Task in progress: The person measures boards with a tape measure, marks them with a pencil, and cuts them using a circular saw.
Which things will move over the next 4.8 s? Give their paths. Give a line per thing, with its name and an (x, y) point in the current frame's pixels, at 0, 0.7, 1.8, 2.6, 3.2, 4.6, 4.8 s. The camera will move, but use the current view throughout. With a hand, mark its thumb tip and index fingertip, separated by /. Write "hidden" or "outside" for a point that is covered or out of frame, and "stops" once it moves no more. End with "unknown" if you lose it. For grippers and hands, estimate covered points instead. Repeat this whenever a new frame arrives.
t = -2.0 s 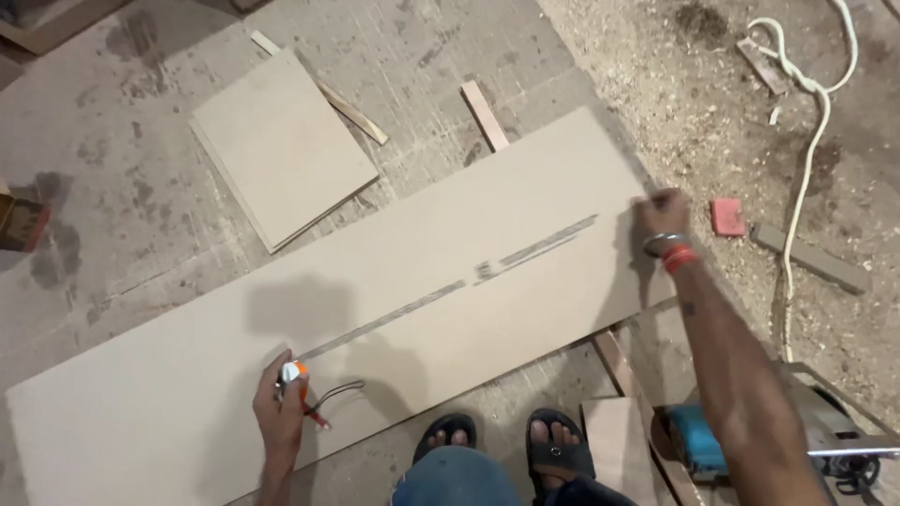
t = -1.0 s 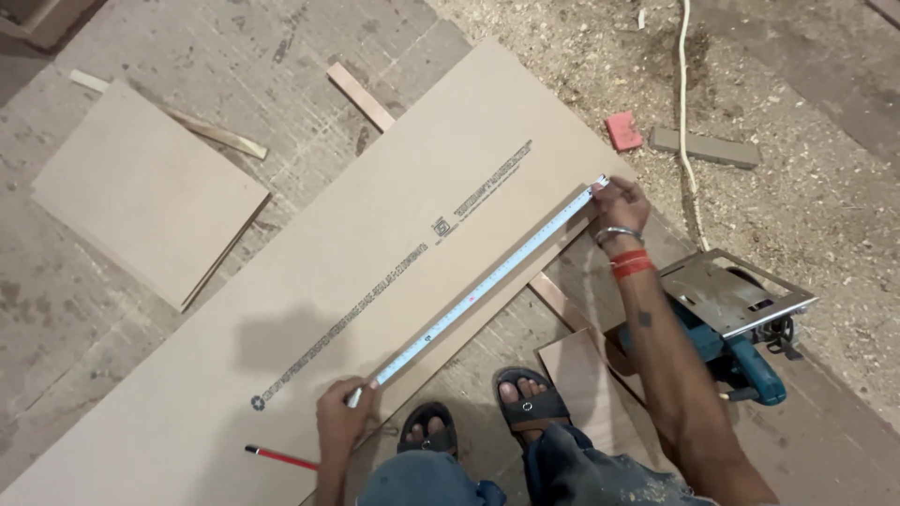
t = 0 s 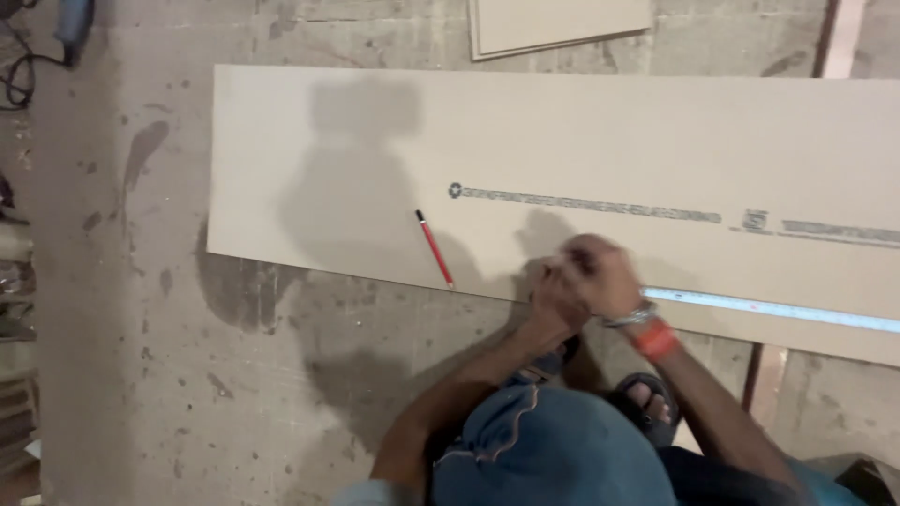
white and orange tape measure: (560, 288) hidden (592, 317) (599, 310) (599, 310) (615, 178) (623, 110)
red pencil: (435, 249) (570, 271) (817, 374) (810, 366) (814, 368) (805, 432) (806, 437)
left hand: (599, 288)/(585, 265) (589, 313)/(589, 307) (610, 318)/(601, 305) (613, 314)/(604, 298) (613, 313)/(602, 300) (642, 180)/(631, 178) (651, 112)/(634, 110)
right hand: (557, 261)/(567, 252) (537, 259)/(541, 252) (788, 357)/(793, 356) (785, 336)/(794, 336) (787, 337)/(794, 336) (769, 406)/(775, 408) (770, 408)/(775, 412)

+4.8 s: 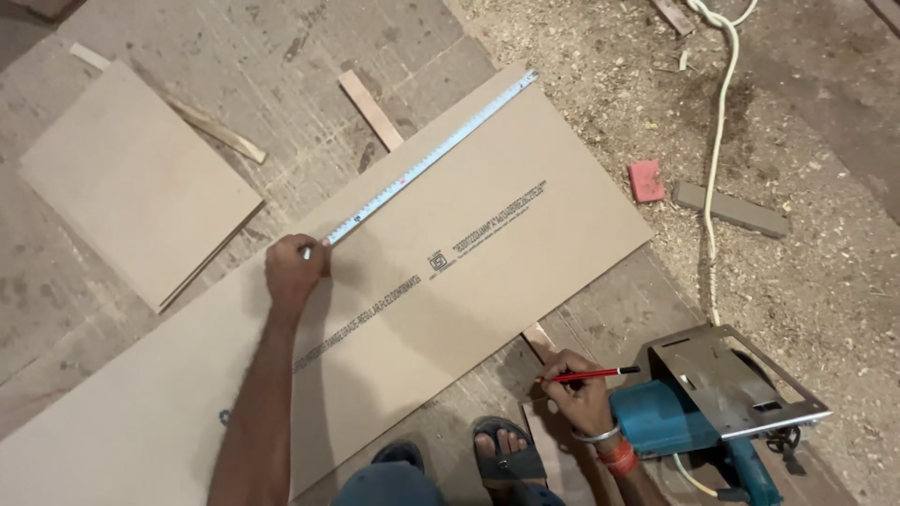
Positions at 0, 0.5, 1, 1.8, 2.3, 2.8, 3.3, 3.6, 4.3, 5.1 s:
white and orange tape measure: (305, 253) (265, 244) (273, 246) (274, 246) (258, 245) (264, 306) (217, 365) (214, 371) (235, 367) (227, 377)
red pencil: (588, 374) (542, 305) (440, 129) (438, 131) (466, 213) (400, 314) (345, 337) stops
long printed MDF board: (309, 344) (309, 344) (309, 344) (309, 344) (309, 344) (309, 344) (309, 344) (309, 344) (321, 318) (330, 313)
wide reddish plywood strip: (565, 464) (565, 464) (565, 464) (565, 464) (565, 464) (565, 464) (565, 464) (565, 464) (565, 464) (572, 482)
left hand: (325, 242)/(315, 245) (275, 227)/(265, 227) (273, 218)/(264, 218) (275, 219)/(266, 219) (260, 223)/(248, 225) (276, 304)/(252, 304) (234, 352)/(182, 361) (257, 372)/(189, 379) (270, 370)/(207, 377) (309, 375)/(247, 374)
right hand: (549, 379)/(554, 379) (496, 308)/(495, 307) (394, 144)/(395, 140) (389, 141)/(390, 139) (419, 228)/(421, 221) (407, 384)/(403, 355) (406, 360)/(407, 348) (557, 282)/(566, 278) (565, 271)/(572, 272) (561, 498)/(578, 456)

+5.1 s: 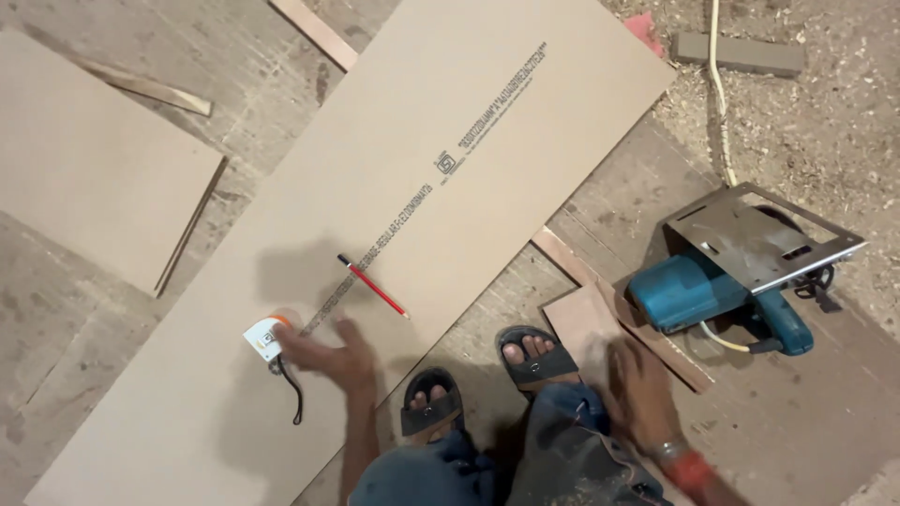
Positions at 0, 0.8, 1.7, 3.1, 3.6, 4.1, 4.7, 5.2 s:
white and orange tape measure: (267, 336) (274, 317) stops
wide reddish plywood strip: (612, 365) (492, 250) (471, 214) stops
left hand: (339, 318)/(281, 327) (375, 179)/(387, 190) (447, 126)/(383, 113) (436, 133)/(380, 114) (440, 133)/(380, 121) (437, 132)/(379, 121) (442, 133)/(384, 123) (444, 136)/(389, 124)
right hand: (607, 386)/(618, 344) (552, 330)/(586, 262) (593, 314)/(625, 286) (512, 282)/(555, 226) (509, 279)/(539, 225) (493, 258)/(532, 216) (493, 264)/(528, 223) (493, 265)/(528, 223)

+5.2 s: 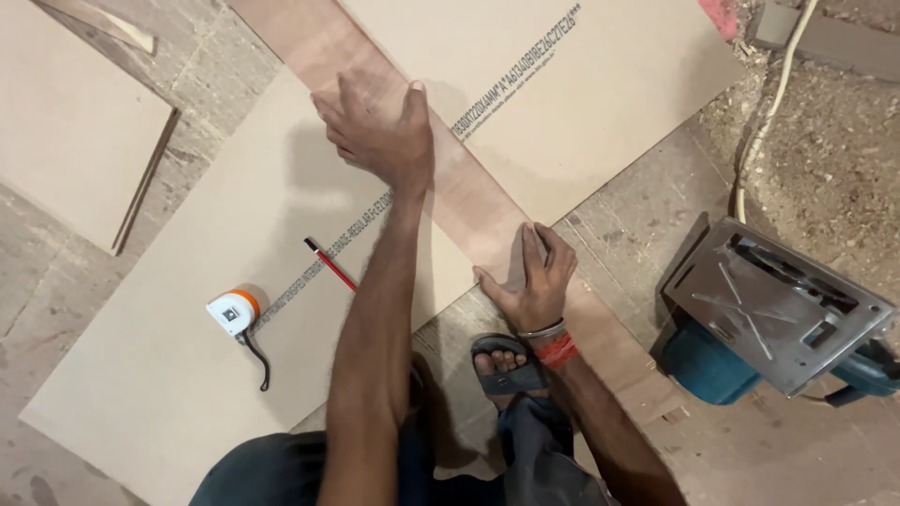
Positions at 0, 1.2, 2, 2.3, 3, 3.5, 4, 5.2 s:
wide reddish plywood strip: (457, 190) (459, 182) (457, 182) (457, 181) (461, 184) (454, 174) (449, 161) (454, 189)
right hand: (479, 271)/(525, 224) (485, 272)/(528, 215) (483, 271)/(526, 217) (483, 273)/(528, 217) (483, 272)/(526, 216) (481, 265)/(525, 213) (481, 258)/(521, 206) (482, 273)/(517, 219)

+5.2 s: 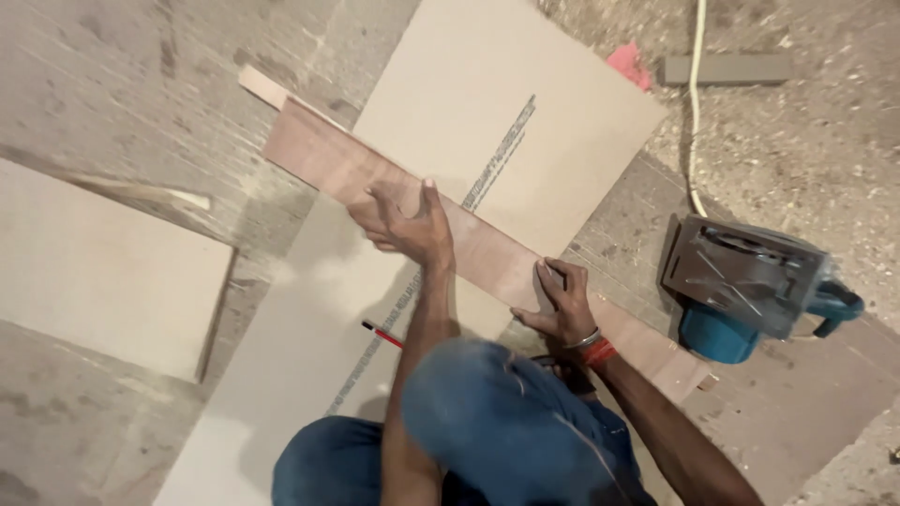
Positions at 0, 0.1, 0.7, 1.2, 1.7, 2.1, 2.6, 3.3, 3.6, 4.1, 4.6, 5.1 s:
wide reddish plywood strip: (481, 253) (491, 245) (471, 243) (449, 240) (461, 240) (459, 236) (470, 235) (467, 237) (473, 234) (464, 243) (468, 238) (470, 233)
teal circular saw: (745, 288) (745, 288) (745, 288) (745, 288) (728, 308) (674, 317) (642, 228) (628, 232) (622, 224) (562, 184) (421, 100) (342, 67)
left hand: (433, 189)/(372, 193) (434, 175)/(370, 172) (427, 226)/(347, 180) (422, 225)/(344, 181) (433, 226)/(354, 178) (432, 225)/(351, 182) (441, 222)/(359, 179) (442, 224)/(357, 177) (445, 219)/(359, 176) (444, 222)/(361, 178) (431, 217)/(355, 177) (425, 219)/(356, 178)
right hand: (517, 316)/(538, 266) (517, 310)/(538, 257) (522, 292)/(518, 274) (570, 305)/(558, 276) (824, 304)/(800, 307) (744, 290)/(727, 300) (654, 278)/(660, 257) (656, 287)/(651, 268) (644, 275)/(640, 258) (568, 234)/(576, 205) (433, 131)/(436, 106) (351, 62)/(358, 53)

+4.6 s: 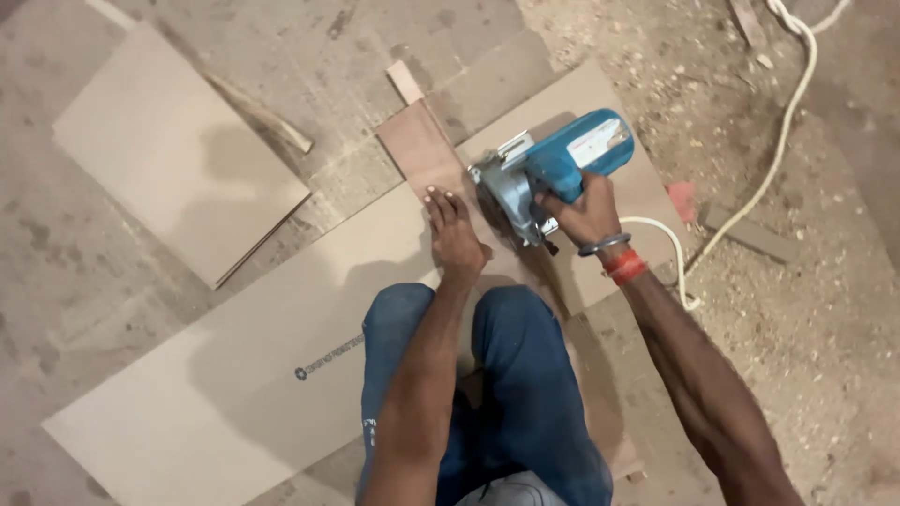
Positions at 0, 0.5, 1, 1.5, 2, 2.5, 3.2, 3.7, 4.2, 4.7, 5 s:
long printed MDF board: (352, 323) (352, 323) (352, 323) (352, 323) (352, 323) (352, 323) (352, 323) (352, 323) (352, 323) (352, 323) (281, 389)
wide reddish plywood strip: (499, 274) (503, 271) (506, 262) (498, 264) (485, 279) (483, 299) (479, 335) (496, 378) (563, 433) outside outside
teal circular saw: (548, 176) (504, 127) (653, 262) (717, 417) stops
small printed MDF panel: hidden hidden (574, 172) (574, 172) (584, 217) (462, 208) (122, 190) stops
left hand: (490, 249)/(449, 193) (483, 248)/(448, 193) (493, 249)/(449, 188) (483, 210)/(460, 182) (456, 163)/(463, 147) (306, 371)/(281, 359) (287, 448)/(257, 444) (275, 447)/(245, 446) (265, 427)/(233, 426) (352, 386)/(311, 371) (396, 401)/(382, 383)
right hand: (543, 199)/(551, 181) (508, 122)/(514, 117) (714, 287)/(702, 270) (656, 455)/(641, 438) (605, 308)/(602, 312) (511, 330)/(515, 312) (448, 320)/(473, 288) (528, 403)/(570, 359) (590, 498)/(617, 462) (565, 402)/(578, 383) (515, 282)/(536, 273)

